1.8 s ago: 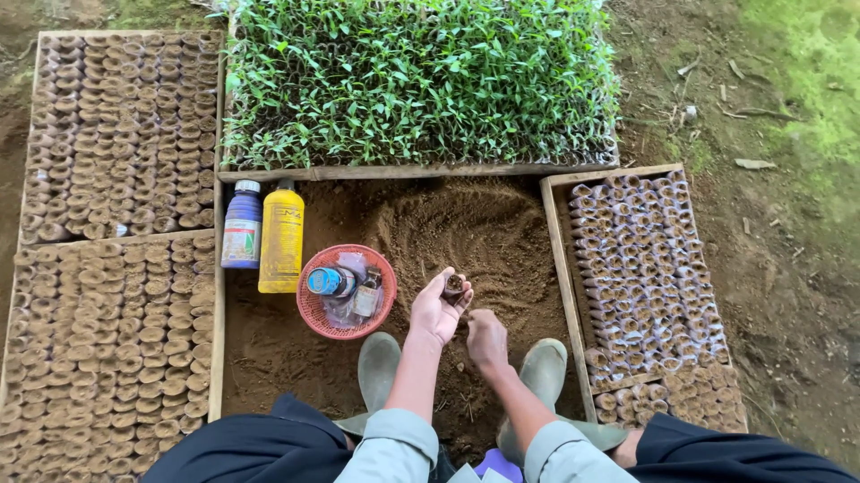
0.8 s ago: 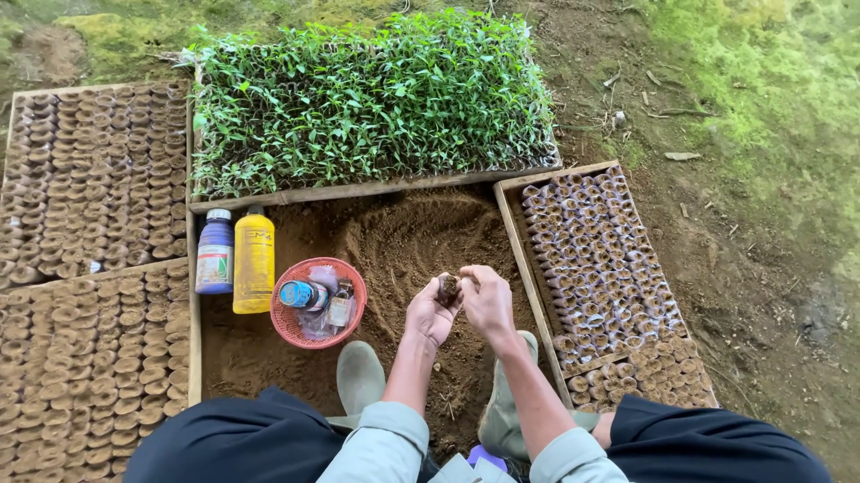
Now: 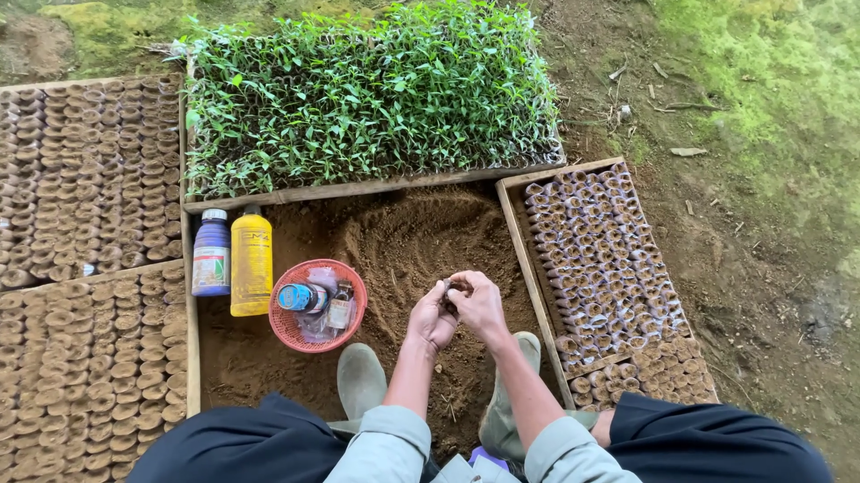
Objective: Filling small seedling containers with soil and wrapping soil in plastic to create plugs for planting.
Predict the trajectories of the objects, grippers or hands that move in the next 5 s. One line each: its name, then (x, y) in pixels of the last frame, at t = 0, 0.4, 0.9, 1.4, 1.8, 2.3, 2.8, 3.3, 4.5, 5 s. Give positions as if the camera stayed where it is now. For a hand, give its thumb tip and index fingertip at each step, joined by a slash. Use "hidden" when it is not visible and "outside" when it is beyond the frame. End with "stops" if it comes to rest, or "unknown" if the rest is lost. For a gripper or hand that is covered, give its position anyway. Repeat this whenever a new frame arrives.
soil-filled plastic seedling plug: (453, 291) (458, 294) (538, 298) (564, 321) (570, 326) (571, 318) (561, 326) stops
left hand: (440, 281)/(445, 282) (449, 281)/(451, 285) (504, 289)/(501, 295) (568, 311)/(561, 322) (581, 317)/(569, 325) (588, 316)/(573, 311) (440, 291)/(443, 299) (392, 293)/(397, 298) (385, 302)/(392, 295) (384, 305)/(394, 299)
right hand: (452, 295)/(450, 283) (465, 289)/(460, 282) (539, 298)/(534, 291) (572, 321)/(568, 315) (568, 320)/(568, 321) (571, 322)/(573, 320) (484, 288)/(478, 281) (414, 283)/(418, 285) (327, 255)/(323, 259) (312, 252)/(311, 254)

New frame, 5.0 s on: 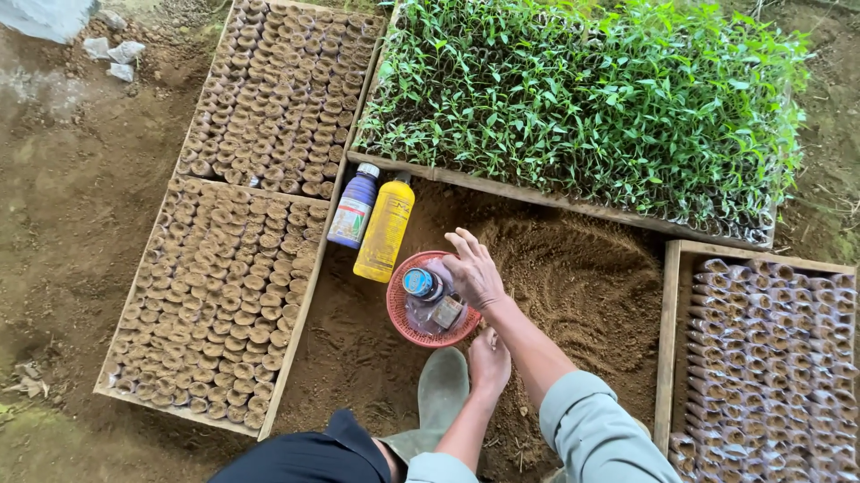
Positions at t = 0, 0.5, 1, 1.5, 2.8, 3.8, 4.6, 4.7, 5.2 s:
small clear plastic seedling sleeve: hidden hidden (494, 260) (550, 331) (523, 312) (546, 335) stops
left hand: (495, 338)/(506, 334) (503, 343)/(505, 335) (506, 322)/(513, 325) (523, 303)/(541, 321) (519, 308)/(522, 315) (539, 315)/(545, 325) stops
right hand: (447, 261)/(446, 263) (439, 269)/(428, 263) (502, 264)/(508, 254) (568, 334)/(569, 330) (522, 328)/(530, 310) (578, 332)/(566, 330) (572, 338)/(567, 332) (571, 340)/(568, 334) (565, 335)/(564, 333)

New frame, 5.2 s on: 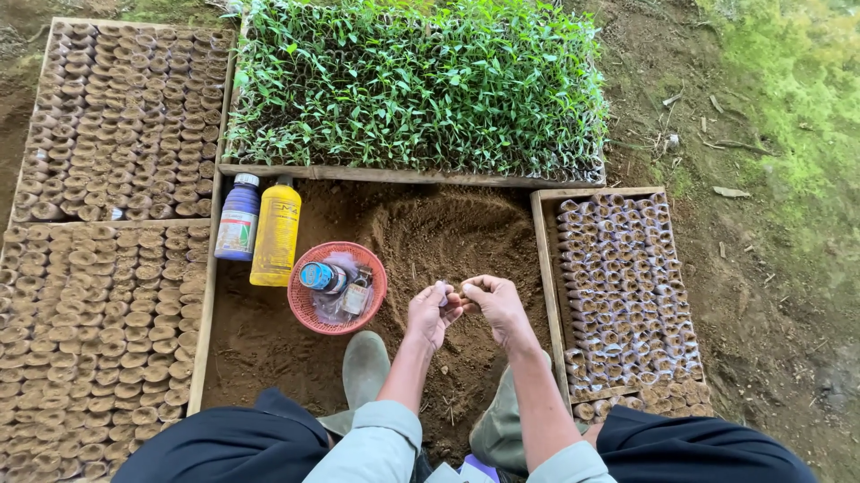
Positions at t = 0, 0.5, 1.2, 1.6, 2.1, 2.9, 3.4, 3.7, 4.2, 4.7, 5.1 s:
small clear plastic seedling sleeve: (446, 294) (450, 298) (467, 287) (463, 291) (456, 288) (455, 284) (460, 282) (460, 283) (460, 287) (462, 293) (460, 299)
left hand: (439, 280)/(448, 287) (441, 282)/(448, 290) (467, 298)/(470, 294) (458, 294)/(458, 297) (457, 293)/(455, 296) (460, 292)/(462, 293) (457, 291)/(460, 291) (461, 292)/(463, 291) (451, 280)/(459, 278) (454, 279)/(454, 280) (455, 277)/(466, 281)

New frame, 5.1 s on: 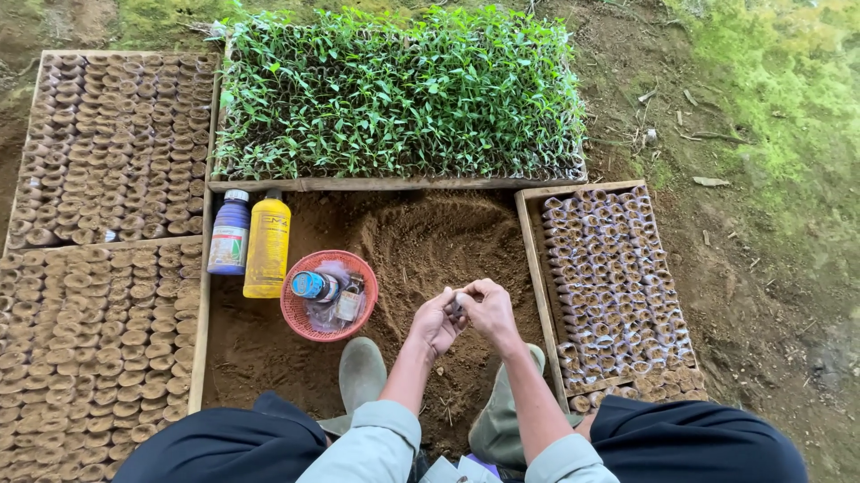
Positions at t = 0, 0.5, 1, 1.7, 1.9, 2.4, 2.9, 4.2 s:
small clear plastic seedling sleeve: (454, 307) (436, 304) (434, 300) (439, 298) (442, 301) (447, 306) (454, 314) (454, 312)
left hand: (449, 286)/(460, 290) (424, 287)/(438, 290) (421, 283)/(438, 286) (426, 284)/(438, 283) (428, 285)/(439, 286) (431, 288)/(442, 293) (437, 293)/(452, 300) (438, 301)/(453, 298)
right hand: (462, 300)/(460, 296) (465, 302)/(472, 288) (456, 327)/(447, 314) (460, 291)/(455, 286) (457, 291)/(451, 287) (462, 302)/(454, 294) (465, 314)/(455, 303) (475, 295)/(474, 288)

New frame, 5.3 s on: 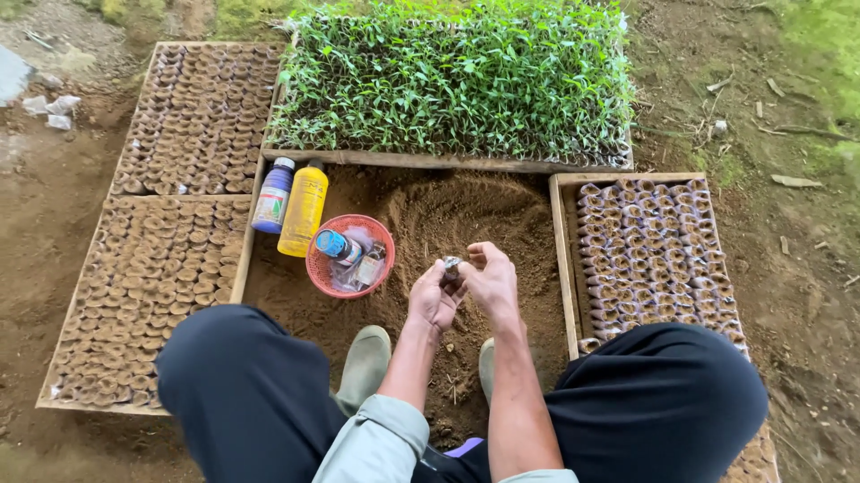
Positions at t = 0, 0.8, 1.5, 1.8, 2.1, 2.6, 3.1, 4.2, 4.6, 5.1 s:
small clear plastic seedling sleeve: (450, 271) (465, 262) (449, 267) (450, 265) (446, 261) (447, 262) (449, 261) (449, 240) stops
left hand: (437, 261)/(445, 265) (458, 253)/(459, 258) (440, 256)/(451, 254) (438, 255)/(447, 252) (435, 256)/(443, 251) (437, 254)/(444, 248) (440, 253)/(445, 247) (439, 227)/(444, 223) (439, 228)/(444, 224) (446, 229)/(451, 225)
right hand: (462, 269)/(468, 253) (473, 258)/(471, 256) (453, 261)/(451, 255) (464, 262)/(460, 256) (458, 253)/(458, 253) (459, 261)/(466, 256) (451, 268)/(447, 262) (452, 299)/(450, 281) (471, 271)/(471, 264) (466, 226)/(461, 218)

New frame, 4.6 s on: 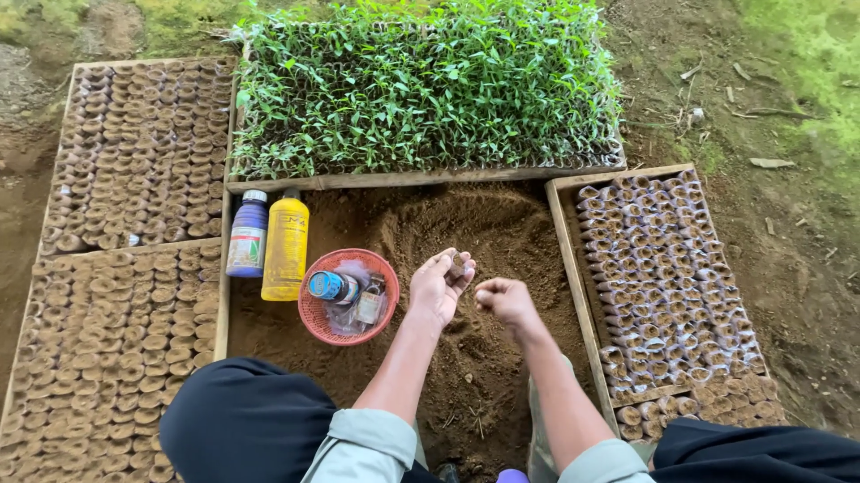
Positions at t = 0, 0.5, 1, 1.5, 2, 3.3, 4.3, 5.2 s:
left hand: (444, 255)/(449, 250) (451, 255)/(455, 251) (454, 255)/(457, 251) (456, 254)/(458, 251) (458, 256)/(462, 253) (459, 257)/(465, 254) (463, 259)/(470, 254) (443, 254)/(452, 248)
right hand: (480, 295)/(478, 287) (482, 257)/(474, 247) (487, 253)/(474, 245) (483, 255)/(466, 249) (480, 248)/(474, 248) (495, 241)/(484, 234) (486, 255)/(480, 248) (466, 317)/(477, 293)

